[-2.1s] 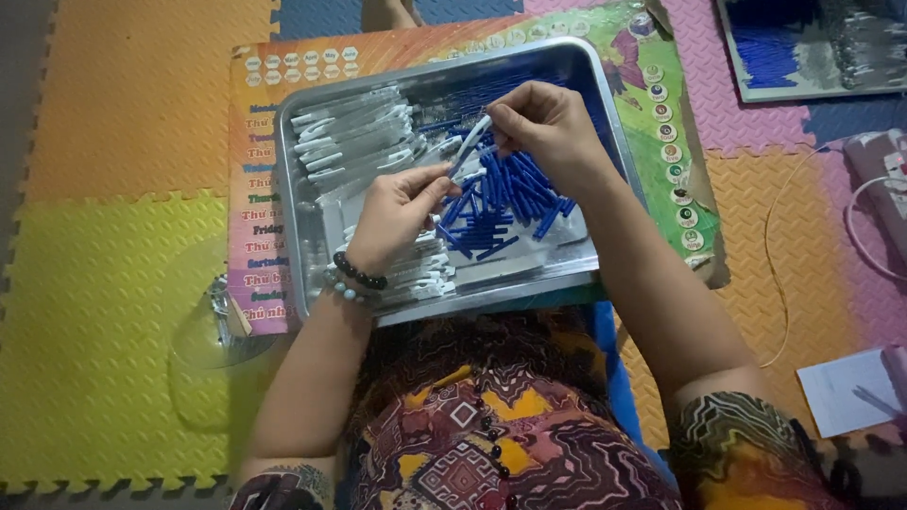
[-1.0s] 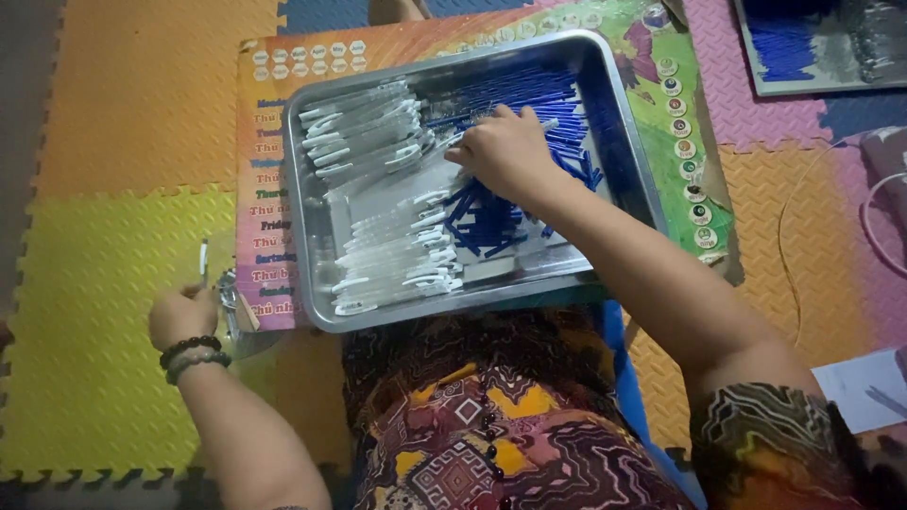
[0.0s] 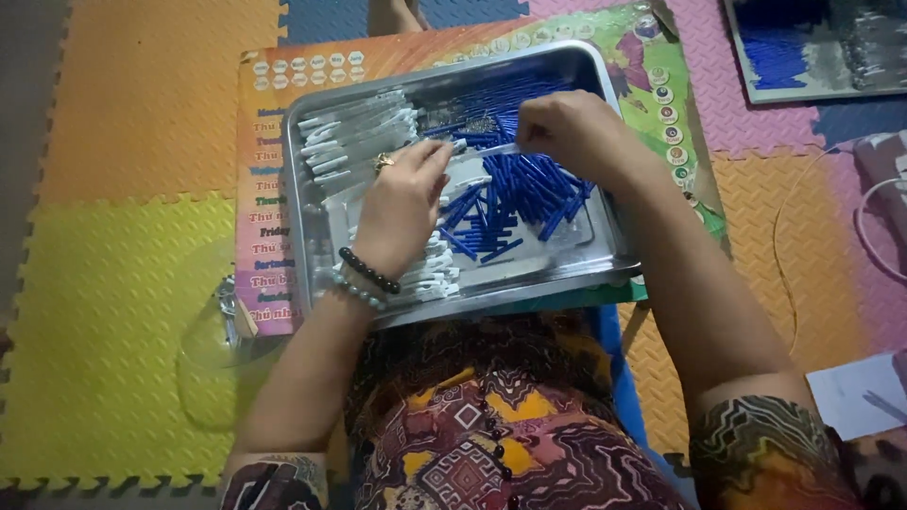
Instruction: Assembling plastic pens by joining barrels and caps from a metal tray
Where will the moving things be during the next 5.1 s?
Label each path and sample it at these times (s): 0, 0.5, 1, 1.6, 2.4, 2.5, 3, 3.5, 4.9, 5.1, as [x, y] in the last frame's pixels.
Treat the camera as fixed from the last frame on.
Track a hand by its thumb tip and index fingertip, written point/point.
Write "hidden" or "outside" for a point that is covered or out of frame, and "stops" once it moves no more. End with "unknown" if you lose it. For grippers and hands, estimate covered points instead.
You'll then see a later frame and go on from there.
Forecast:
clear pen barrel with white clip: [442, 153] [457, 142] [466, 144] [465, 144] [442, 138] [441, 138] [453, 151] [459, 156] [467, 163] [467, 162]
thin blue ink refill: hidden hidden hidden hidden hidden hidden [509, 95] [495, 115] hidden hidden
left hand: [441, 178]/[452, 143] [445, 183]/[455, 158] [450, 190]/[466, 170] [449, 189]/[466, 167] [443, 188]/[452, 157] [440, 184]/[451, 159] [439, 193]/[450, 168] [437, 194]/[451, 170] [447, 216]/[468, 181] [453, 210]/[470, 179]
right hand: [527, 150]/[522, 142] [492, 94]/[494, 73] [484, 98]/[490, 83] [481, 109]/[477, 111] [558, 142]/[556, 135] [556, 140]/[556, 138] [539, 83]/[533, 78] [527, 95]/[520, 93] [483, 131]/[482, 96] [489, 123]/[489, 91]

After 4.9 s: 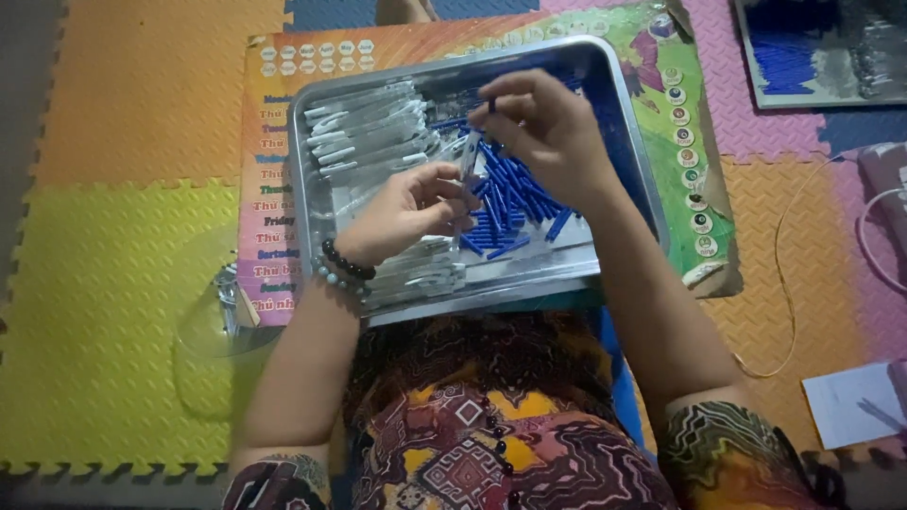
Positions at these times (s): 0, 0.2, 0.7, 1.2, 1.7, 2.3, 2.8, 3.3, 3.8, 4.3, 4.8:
clear pen barrel with white clip: [469, 160] [469, 159] [475, 166] [475, 160] [470, 155] [473, 157] [445, 145] [206, 264] hidden hidden hidden
clear pen barrel with white clip: hidden hidden hidden hidden hidden hidden hidden hidden [441, 153] [441, 152] [473, 144]
short blue pen cap piece: [492, 105] [499, 99] [503, 114] [501, 123] [495, 121] hidden hidden hidden hidden hidden hidden
left hand: [449, 213]/[471, 179] [455, 208]/[472, 177] [457, 213]/[472, 184] [451, 202]/[465, 174] [447, 193]/[462, 167] [448, 194]/[461, 170] [422, 186]/[437, 158] [199, 292]/[203, 288] [251, 177]/[244, 151] [440, 195]/[437, 192] [461, 166]/[474, 144]
right hand: [487, 127]/[487, 92] [493, 120]/[493, 87] [510, 103]/[522, 79] [508, 107]/[517, 99] [505, 114]/[499, 111] [499, 121]/[500, 129] [509, 111]/[501, 98] [549, 145]/[548, 151] [558, 134]/[557, 141] [545, 129]/[538, 110] [505, 109]/[512, 79]

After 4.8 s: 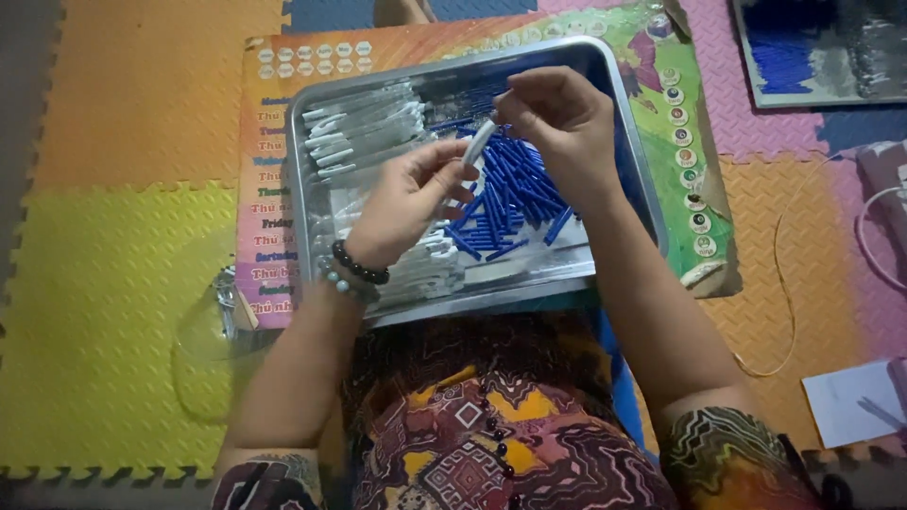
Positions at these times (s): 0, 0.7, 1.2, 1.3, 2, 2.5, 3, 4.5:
clear pen barrel with white clip: [475, 147] [468, 158] [463, 158] [462, 156] [449, 154] [451, 153] stops
left hand: [462, 168]/[475, 147] [454, 177]/[466, 155] [450, 170]/[464, 154] [446, 168]/[461, 153] [437, 169]/[448, 151] [438, 169]/[449, 152] [443, 176]/[455, 159] [438, 177]/[449, 161]
right hand: [507, 112]/[514, 83] [490, 134]/[502, 120] [555, 137]/[549, 133] [553, 140]/[548, 133] [525, 104]/[519, 99] [521, 104]/[516, 104] [501, 127]/[487, 82] [501, 138]/[494, 131]

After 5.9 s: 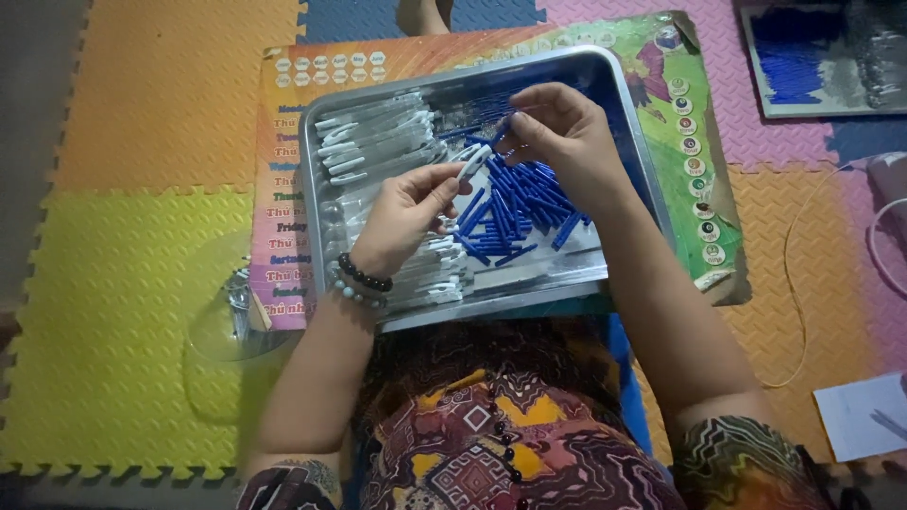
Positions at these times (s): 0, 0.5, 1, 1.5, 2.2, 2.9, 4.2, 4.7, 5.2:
clear pen barrel with white clip: [471, 166] [475, 170] [478, 170] [479, 173] [477, 172] [472, 164] [224, 191] hidden hidden
left hand: [456, 186]/[467, 167] [466, 194]/[473, 166] [466, 201]/[476, 173] [468, 204]/[476, 175] [464, 200]/[472, 172] [458, 187]/[462, 164] [234, 221]/[222, 200] [204, 237]/[190, 219] [435, 183]/[444, 170]
right hand: [516, 123]/[515, 102] [511, 124]/[507, 97] [519, 116]/[516, 103] [510, 124]/[523, 121] [509, 124]/[515, 118] [503, 132]/[497, 131] [490, 151]/[487, 146] [467, 165]/[470, 160] [500, 140]/[496, 125]

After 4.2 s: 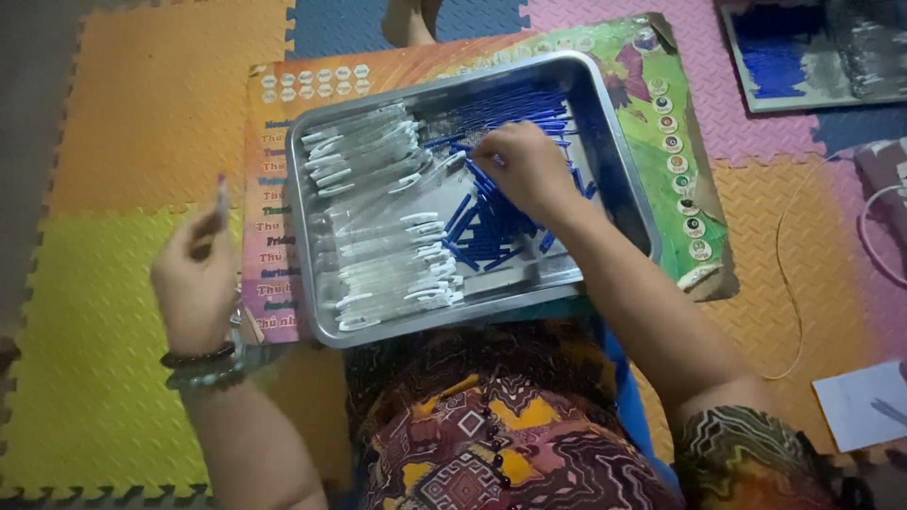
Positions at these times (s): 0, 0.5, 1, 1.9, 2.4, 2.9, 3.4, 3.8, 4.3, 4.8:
clear pen barrel with white clip: [439, 170] [439, 170] [446, 172] [468, 166] [455, 161] [456, 166] [448, 164] [459, 175] [446, 168] [440, 169]
thin blue ink refill: hidden hidden hidden hidden hidden hidden [493, 123] [486, 146] hidden hidden
left hand: [233, 239]/[221, 219] [204, 255]/[191, 238] [428, 195]/[437, 182] [454, 199]/[460, 179] [442, 185]/[448, 169] [436, 185]/[443, 171] [428, 187]/[439, 171] [434, 195]/[447, 180] [429, 182]/[441, 168] [432, 184]/[439, 170]
right hand: [479, 162]/[477, 158] [459, 176]/[461, 171] [489, 151]/[484, 137] [482, 138]/[489, 129] [546, 141]/[539, 144] [549, 141]/[547, 146] [523, 115]/[517, 112] [498, 134]/[498, 131] [492, 152]/[499, 152] [477, 160]/[479, 154]

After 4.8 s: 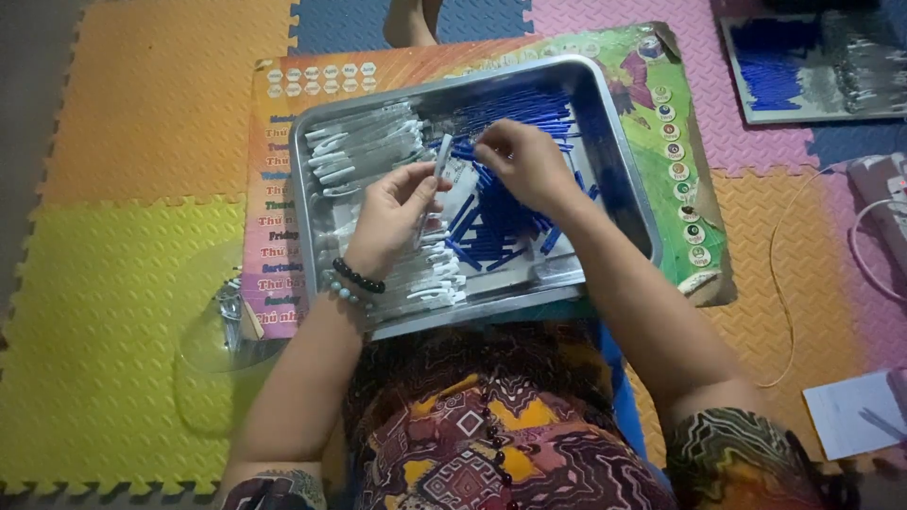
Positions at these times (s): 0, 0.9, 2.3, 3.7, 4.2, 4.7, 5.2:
clear pen barrel with white clip: [441, 163] [451, 179] [457, 173] [446, 169] [390, 156] [217, 254] hidden
short blue pen cap piece: hidden [481, 148] [481, 145] [466, 147] [333, 191] [222, 229] hidden
left hand: [432, 177]/[439, 164] [438, 189]/[446, 180] [442, 191]/[450, 177] [434, 185]/[441, 174] [384, 169]/[387, 152] [216, 278]/[211, 261] [361, 210]/[365, 189]
right hand: [478, 155]/[480, 150] [491, 147]/[481, 147] [494, 134]/[488, 124] [485, 138]/[476, 130] [463, 168]/[462, 168] [471, 158]/[460, 144] [464, 158]/[460, 149]

